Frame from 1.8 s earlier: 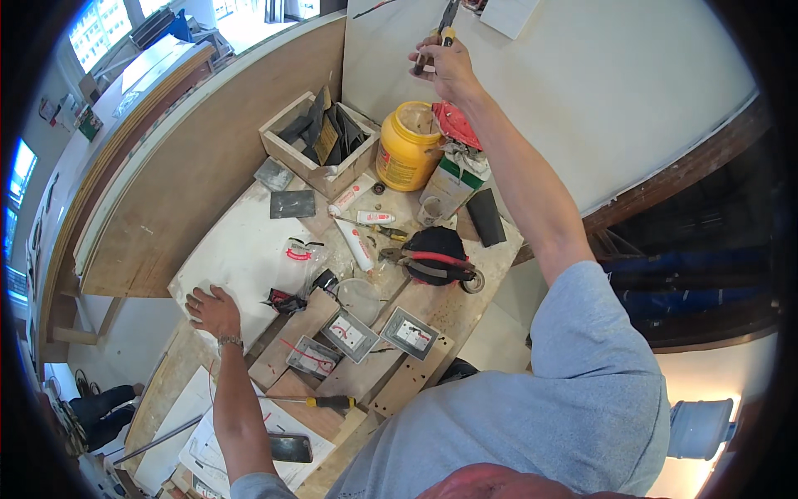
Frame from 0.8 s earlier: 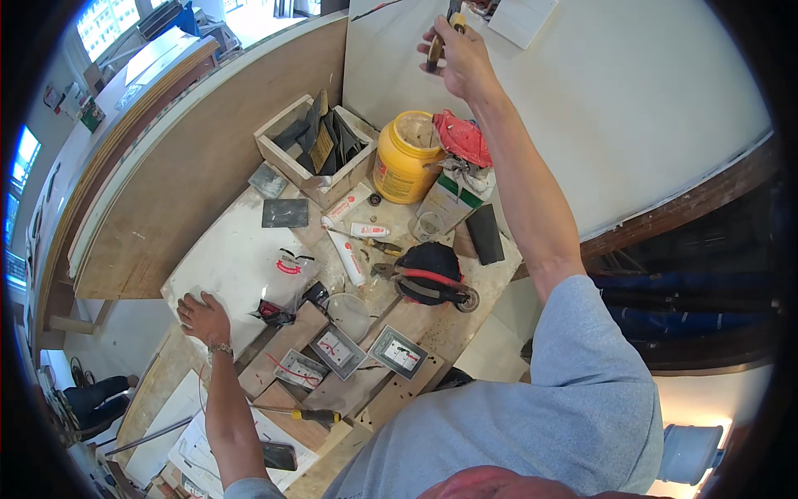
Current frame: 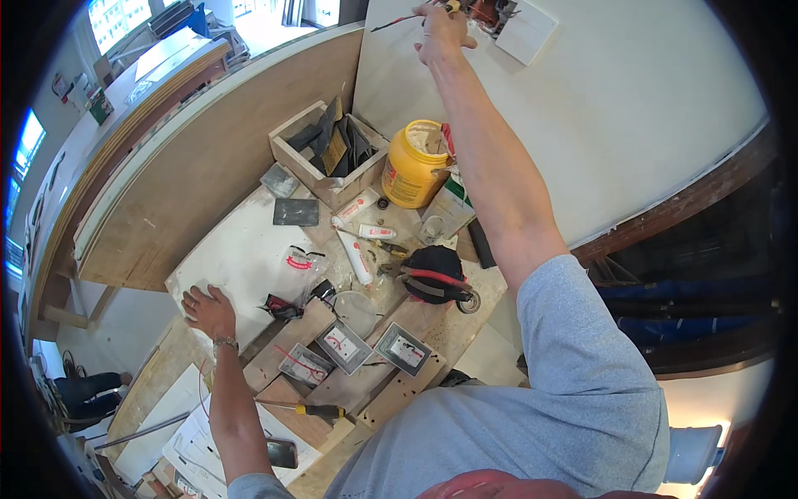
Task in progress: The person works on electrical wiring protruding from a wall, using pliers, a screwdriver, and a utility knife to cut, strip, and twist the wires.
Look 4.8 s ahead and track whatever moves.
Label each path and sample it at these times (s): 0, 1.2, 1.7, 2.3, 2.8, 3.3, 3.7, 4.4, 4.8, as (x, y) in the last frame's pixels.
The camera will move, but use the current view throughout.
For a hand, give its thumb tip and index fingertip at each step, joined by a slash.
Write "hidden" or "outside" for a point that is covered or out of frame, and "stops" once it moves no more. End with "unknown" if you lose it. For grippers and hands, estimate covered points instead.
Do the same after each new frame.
yellow and black long-nose pliers: (448, 7) (480, 24) (433, 25) (449, 20) (433, 28) (466, 27) (471, 28) (452, 18) (457, 20)
right hand: (418, 14)/(448, 14) (466, 34)/(466, 24) (425, 11)/(429, 11) (430, 23)/(442, 18) (434, 4)/(441, 8) (451, 22)/(454, 17) (455, 34)/(464, 33) (443, 4)/(453, 8) (437, 36)/(463, 25)

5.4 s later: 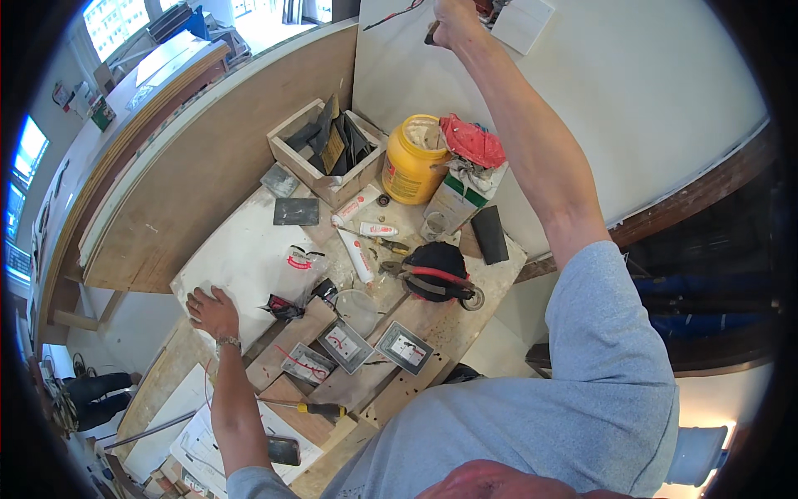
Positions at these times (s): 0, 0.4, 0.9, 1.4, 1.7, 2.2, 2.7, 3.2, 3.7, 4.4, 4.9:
yellow and black long-nose pliers: (435, 27) (455, 36) (456, 36) (458, 40) (449, 45) (408, 120) (365, 279) (366, 290) (359, 296) stops
right hand: outside (443, 17)/(458, 5) (449, 10)/outside (443, 8)/outside (439, 13)/outside (410, 130)/(408, 119) (374, 294)/(371, 272) (383, 308)/(370, 285) (385, 315)/(366, 293) stops

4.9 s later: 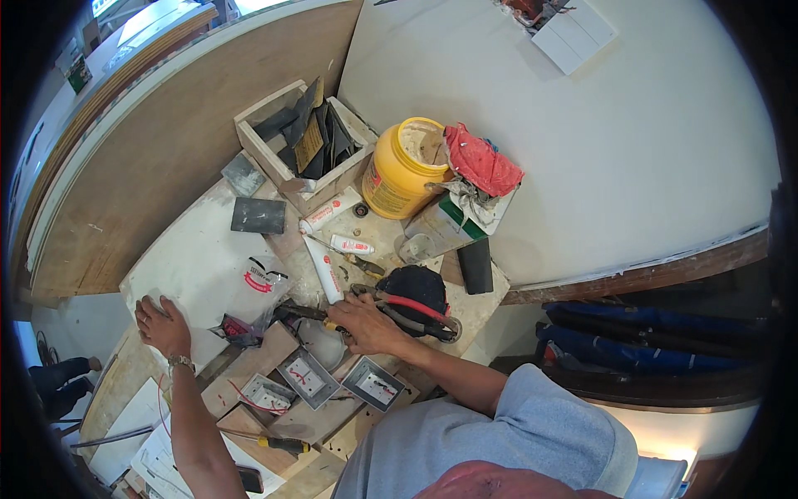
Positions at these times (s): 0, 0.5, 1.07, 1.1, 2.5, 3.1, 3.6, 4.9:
yellow and black long-nose pliers: (320, 318) (322, 318) (322, 319) (321, 319) (321, 317) (320, 317) (331, 309) (526, 44)
right hand: (351, 341)/(331, 315) (351, 342)/(333, 318) (352, 343)/(330, 314) (352, 343)/(330, 314) (350, 341)/(331, 315) (349, 341)/(330, 317) (343, 330)/(338, 309) (528, 29)/(527, 47)

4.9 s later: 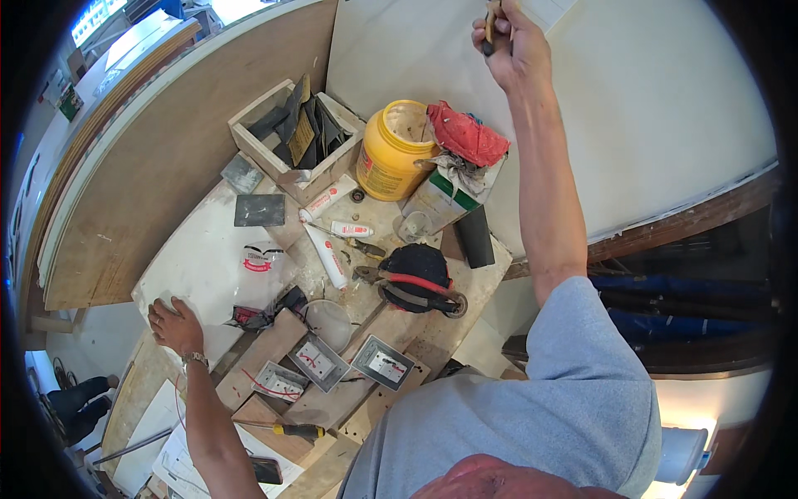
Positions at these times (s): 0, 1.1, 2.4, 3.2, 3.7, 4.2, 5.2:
yellow and black long-nose pliers: (491, 17) (461, 13) (458, 8) outside outside outside outside
right hand: (491, 3)/(493, 20) (444, 6)/(459, 11) outside outside outside outside outside

